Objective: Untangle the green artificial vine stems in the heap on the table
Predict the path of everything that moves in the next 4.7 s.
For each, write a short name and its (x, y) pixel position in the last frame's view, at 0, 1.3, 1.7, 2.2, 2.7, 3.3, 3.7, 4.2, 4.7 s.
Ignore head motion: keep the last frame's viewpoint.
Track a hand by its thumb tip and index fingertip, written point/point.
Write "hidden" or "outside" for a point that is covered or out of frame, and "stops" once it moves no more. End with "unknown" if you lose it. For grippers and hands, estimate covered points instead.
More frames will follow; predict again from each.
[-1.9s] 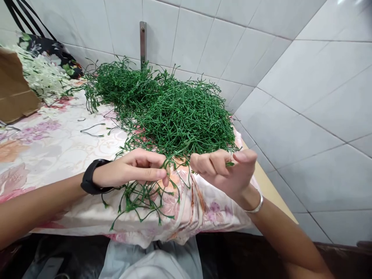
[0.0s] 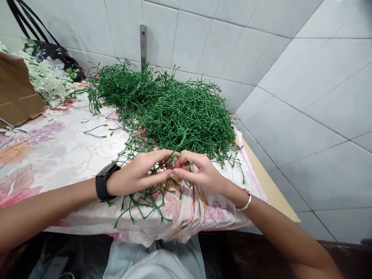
green artificial vine stem: (152, 188) (154, 187) (155, 186) (156, 194) (150, 194) (145, 171) (139, 175) (137, 174) (135, 169)
left hand: (171, 173)/(182, 158) (171, 167)/(171, 165) (173, 169)/(172, 170) (175, 184)/(170, 184) (169, 177)/(164, 185) (164, 146)/(167, 146) (162, 143)/(163, 145) (161, 142)/(160, 142) (156, 136)/(157, 138)
right hand: (176, 171)/(178, 171) (180, 163)/(177, 162) (174, 173)/(174, 168) (174, 185)/(180, 184) (188, 172)/(209, 176) (186, 153)/(186, 149) outside (119, 270)/(109, 265) (123, 259)/(125, 257)

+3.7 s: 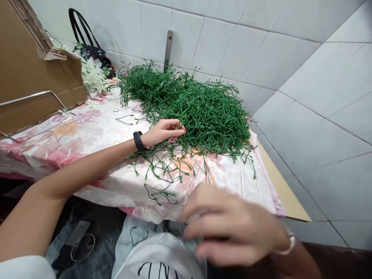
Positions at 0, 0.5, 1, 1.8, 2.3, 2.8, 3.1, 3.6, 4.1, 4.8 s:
green artificial vine stem: (163, 155) (161, 155) (159, 152) (164, 151) (181, 148) (181, 152) (181, 150) (173, 148) (166, 148) (149, 33)
left hand: (185, 131)/(185, 133) (184, 130)/(182, 131) (180, 125)/(180, 127) (183, 127)/(185, 127) (204, 115)/(211, 112) (197, 130)/(196, 132) (194, 126)/(196, 129) (194, 122)/(190, 126) (188, 117)/(181, 121) (153, 41)/(153, 49)
right hand: (198, 236)/(183, 233) (133, 239)/(125, 234) (138, 229)/(140, 228) (220, 147)/(206, 137) (198, 124)/(196, 129) (206, 132)/(196, 127) (209, 128)/(203, 127) (206, 126)/(203, 124) (158, 218)/(144, 217) (162, 179)/(147, 164)

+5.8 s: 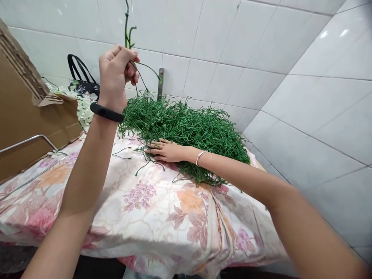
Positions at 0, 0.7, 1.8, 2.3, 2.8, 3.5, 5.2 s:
green artificial vine stem: (130, 48) (127, 54) (142, 110) (264, 178) (210, 192) (196, 205) hidden
left hand: (135, 54)/(135, 59) (133, 52)/(133, 60) (213, 107)/(206, 111) (265, 168)/(254, 167) (226, 181)/(220, 181) (230, 192)/(220, 189) unknown
right hand: (155, 159)/(146, 151) (155, 150)/(153, 151) (199, 209)/(187, 177) (204, 194)/(186, 174) (217, 247)/(200, 234) outside/(210, 278) (169, 225)/(152, 184)

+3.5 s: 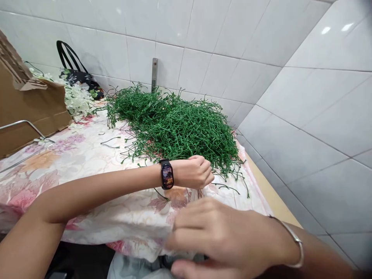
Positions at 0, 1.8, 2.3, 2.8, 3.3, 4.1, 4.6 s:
green artificial vine stem: (177, 188) hidden (160, 166) (162, 168) (159, 176) (162, 175) (153, 175)
right hand: (178, 262)/(174, 246) (140, 200)/(126, 161) (193, 155)/(192, 152) (187, 156)/(184, 155) (188, 153)/(189, 160) (189, 151)/(193, 160) (207, 142)/(208, 150)

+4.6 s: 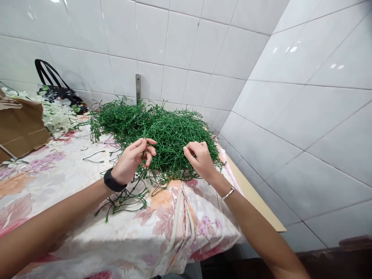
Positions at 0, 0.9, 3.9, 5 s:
green artificial vine stem: (135, 184) (158, 144) (153, 122) (129, 125)
left hand: (148, 141)/(155, 143) (150, 144)/(162, 114) (163, 119)/(167, 121) (160, 121)/(158, 118)
right hand: (186, 148)/(188, 155) (164, 160)/(164, 160) (157, 118)/(152, 114) (162, 119)/(160, 120)

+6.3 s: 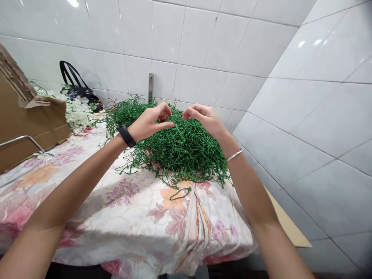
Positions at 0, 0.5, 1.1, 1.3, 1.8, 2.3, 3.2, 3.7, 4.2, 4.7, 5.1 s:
green artificial vine stem: (148, 136) (145, 133) (151, 138) (151, 139) (160, 139) (155, 139) (160, 131) (167, 115) (173, 110) (170, 117) (171, 121)
left hand: (174, 124)/(172, 115) (176, 122)/(171, 121) (177, 119)/(171, 124) (177, 118)/(171, 124) (172, 114)/(171, 124) (170, 122)/(173, 119) (176, 119)/(171, 121) (182, 113)/(176, 117) (181, 110)/(182, 107) (179, 119)/(175, 119) (178, 122)/(177, 117)
right hand: (189, 109)/(182, 115) (177, 121)/(176, 126) (182, 114)/(184, 120) (180, 113)/(183, 118) (207, 106)/(207, 114) (187, 111)/(183, 115) (182, 112)/(180, 116) (194, 112)/(185, 116) (193, 107)/(184, 112) (183, 117)/(182, 121) (183, 121)/(184, 123)

